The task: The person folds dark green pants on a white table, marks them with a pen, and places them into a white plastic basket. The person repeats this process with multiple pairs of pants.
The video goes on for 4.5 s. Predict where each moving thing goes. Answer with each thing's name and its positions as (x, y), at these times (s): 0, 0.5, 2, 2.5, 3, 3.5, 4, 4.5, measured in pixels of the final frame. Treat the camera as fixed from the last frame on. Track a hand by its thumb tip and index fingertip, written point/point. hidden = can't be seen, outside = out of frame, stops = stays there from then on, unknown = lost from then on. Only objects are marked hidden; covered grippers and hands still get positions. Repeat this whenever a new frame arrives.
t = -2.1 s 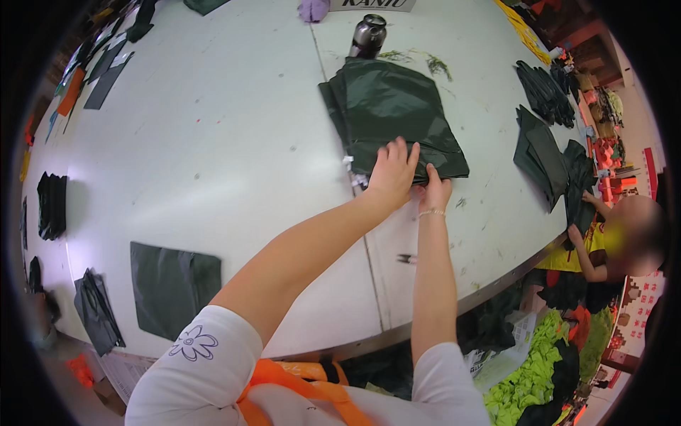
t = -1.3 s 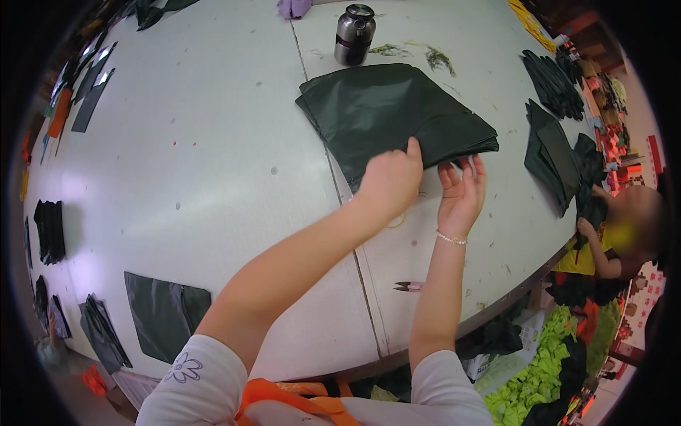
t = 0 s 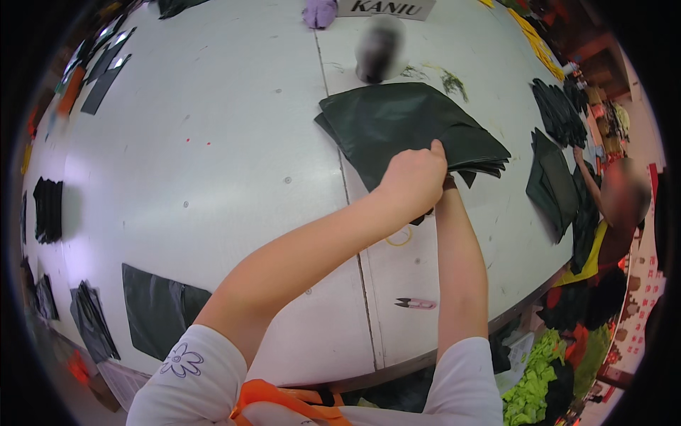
thick stack of dark green pouches: (404, 126) (371, 164) (319, 183) stops
black marker pen: hidden (446, 299) (169, 356) (207, 337) (200, 326) (200, 329) (200, 333) (175, 323)
left hand: (430, 176)/(431, 146) (387, 259)/(386, 213) (156, 339)/(151, 331) (159, 324)/(155, 321) (180, 323)/(173, 316) (181, 323)/(174, 316) (181, 317)/(174, 312) (100, 304)/(100, 305)
right hand: (407, 152)/(408, 148) (428, 306)/(427, 305) (165, 341)/(163, 345) (207, 318)/(199, 312) (188, 308)/(192, 314) unknown

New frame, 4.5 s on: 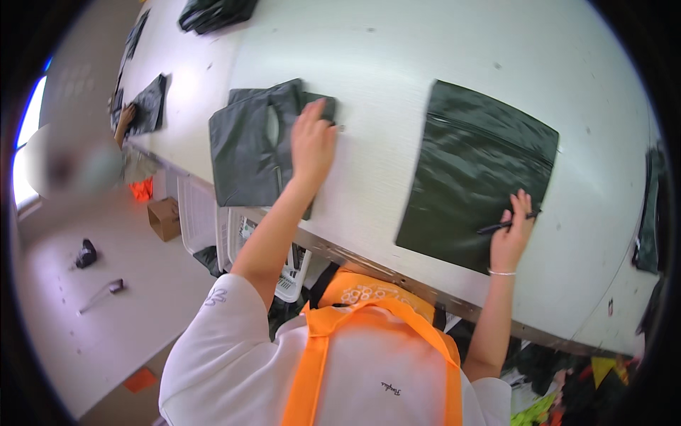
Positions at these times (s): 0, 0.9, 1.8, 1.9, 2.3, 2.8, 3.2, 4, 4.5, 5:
small pile of dark green zippered pouches: (264, 147) (287, 165) (308, 175) (310, 178) (304, 185) (307, 175) stops
black marker pen: (508, 223) (337, 167) (368, 221) (374, 222) (380, 154) (385, 152) (384, 154) (353, 107) (358, 106) (420, 138)
left hand: (338, 128)/(334, 130) (279, 96)/(273, 100) (342, 139)/(335, 134) (363, 154)/(355, 150) (350, 179)/(342, 176) (356, 177)/(348, 173) (355, 177)/(347, 172) unknown
right hand: (512, 213)/(514, 196) (330, 173)/(337, 141) (365, 226)/(355, 207) (369, 230)/(359, 209) (360, 144)/(362, 140) (360, 147)/(366, 148) (360, 148)/(366, 149) (330, 108)/(336, 110) (337, 106)/(344, 109) (398, 124)/(402, 127)

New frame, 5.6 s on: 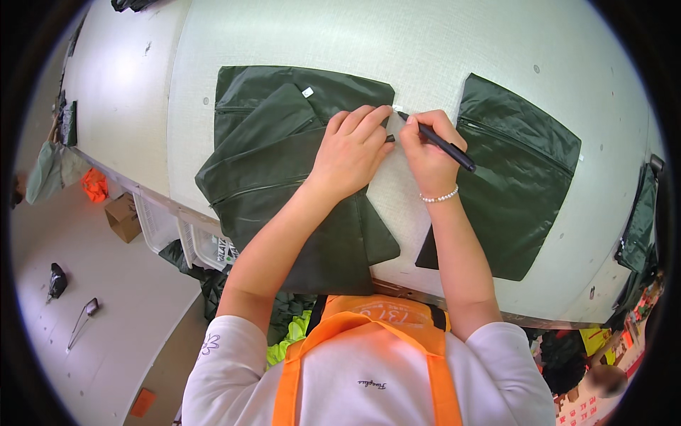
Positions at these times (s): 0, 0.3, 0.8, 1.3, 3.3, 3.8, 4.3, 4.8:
dark green zippered pouch: (509, 177) (509, 177) (509, 177) (509, 177) (384, 149) (333, 159) (339, 176) (162, 125)
small pile of dark green zippered pouches: (298, 176) (298, 176) (298, 176) (298, 176) (281, 171) (323, 148) (337, 170) (161, 128)
black marker pen: (437, 141) (481, 179) (516, 263) (600, 280) hidden hidden hidden hidden
left hand: (387, 146)/(379, 137) (382, 151)/(385, 142) (457, 246)/(464, 243) (548, 271)/(563, 257) (267, 234)/(267, 223) (284, 249)/(290, 235) (269, 211)/(238, 199) (192, 165)/(157, 149)
right hand: (411, 118)/(418, 124) (452, 156)/(455, 164) (489, 259)/(491, 259) (591, 277)/(586, 274) (340, 227)/(339, 223) (321, 81)/(300, 48) (411, 124)/(429, 109) (196, 129)/(215, 124)

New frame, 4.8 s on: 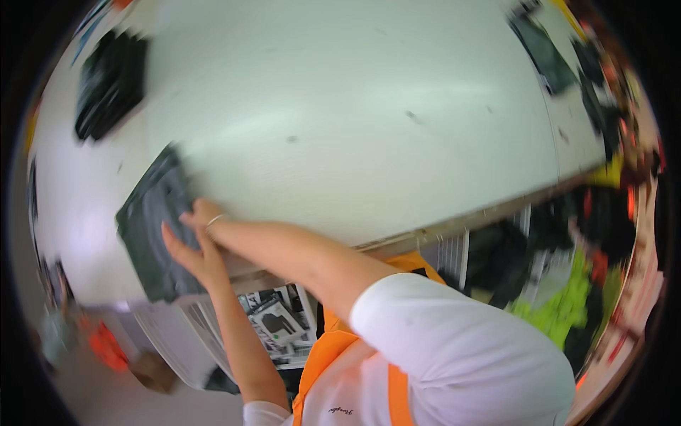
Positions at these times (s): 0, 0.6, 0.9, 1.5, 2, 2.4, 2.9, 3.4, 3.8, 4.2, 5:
dark green pants: hidden (532, 258) (493, 247) (499, 243) (589, 253) (584, 200) (451, 177) (410, 158) (399, 150) (364, 186) (366, 178)
left hand: (196, 227)/(164, 226) (492, 195)/(501, 168) (515, 195)/(534, 178) (513, 194)/(531, 179) (527, 188)/(522, 172) (496, 93)/(531, 140) (312, 173)/(309, 167) (232, 214)/(203, 235) (238, 205)/(217, 214) (233, 270)/(219, 271) (180, 229)/(168, 219)
right hand: (186, 217)/(198, 212) (498, 229)/(495, 226) (472, 251)/(472, 252) (479, 239)/(475, 239) (569, 242)/(563, 246) (492, 333)/(477, 326) (587, 193)/(588, 174) (509, 138)/(504, 114) (507, 113)/(505, 106) (526, 203)/(527, 189) (468, 174)/(494, 155)

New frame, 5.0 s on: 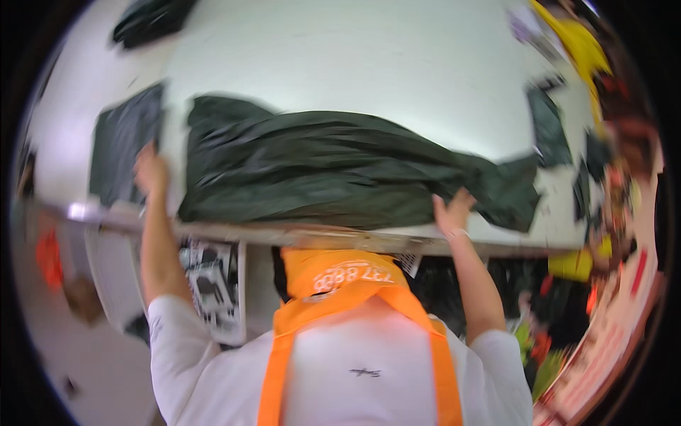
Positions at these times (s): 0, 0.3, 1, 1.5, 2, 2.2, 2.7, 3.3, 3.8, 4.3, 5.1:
dark green pants: (340, 170) (389, 170) (375, 167) (338, 148) (320, 152) (317, 152) (311, 154) (310, 155) (310, 157) (315, 145) (295, 176)
pink thread snips: (546, 214) (546, 214) (539, 208) (439, 138) (264, 134) (262, 136) (248, 121) (241, 139) (243, 141) (369, 136) hidden
left hand: (157, 155)/(151, 141) (214, 138)/(194, 122) (240, 200)/(218, 204) (240, 137)/(241, 157) (234, 145)/(243, 142) (238, 142)/(245, 143) (233, 139)/(240, 142) (231, 137)/(238, 141) (228, 133)/(236, 135) (221, 167)/(219, 148) (204, 244)/(207, 235)
right hand: (436, 198)/(466, 191) (504, 181)/(499, 183) (539, 202)/(541, 205) (440, 137)/(436, 130) (266, 140)/(261, 128) (261, 140)/(260, 130) (260, 128)/(265, 119) (261, 140)/(265, 128) (264, 143)/(265, 130) (364, 155)/(369, 146) (332, 129)/(341, 122)

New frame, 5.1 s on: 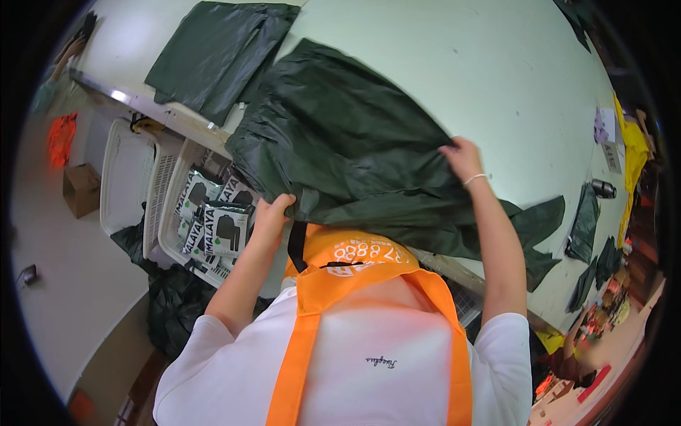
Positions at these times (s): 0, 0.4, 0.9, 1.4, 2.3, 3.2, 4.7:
dark green pants: (378, 165) (390, 154) (396, 172) (385, 176) (389, 178) (393, 184) (397, 178)
pink thread snips: hidden hidden hidden (465, 137) (433, 194) (451, 151) (471, 160)
left hand: (291, 198)/(294, 189) (311, 157)/(303, 142) (369, 143)/(373, 128) (365, 164)/(365, 140) (371, 139)/(382, 141) (394, 160)/(390, 151) (386, 133)/(395, 127)
right hand: (447, 147)/(455, 145) (461, 179)/(451, 154) (465, 189)/(471, 168) (440, 139)/(440, 140) (425, 186)/(426, 174) (440, 150)/(440, 156) (458, 161)/(472, 149)

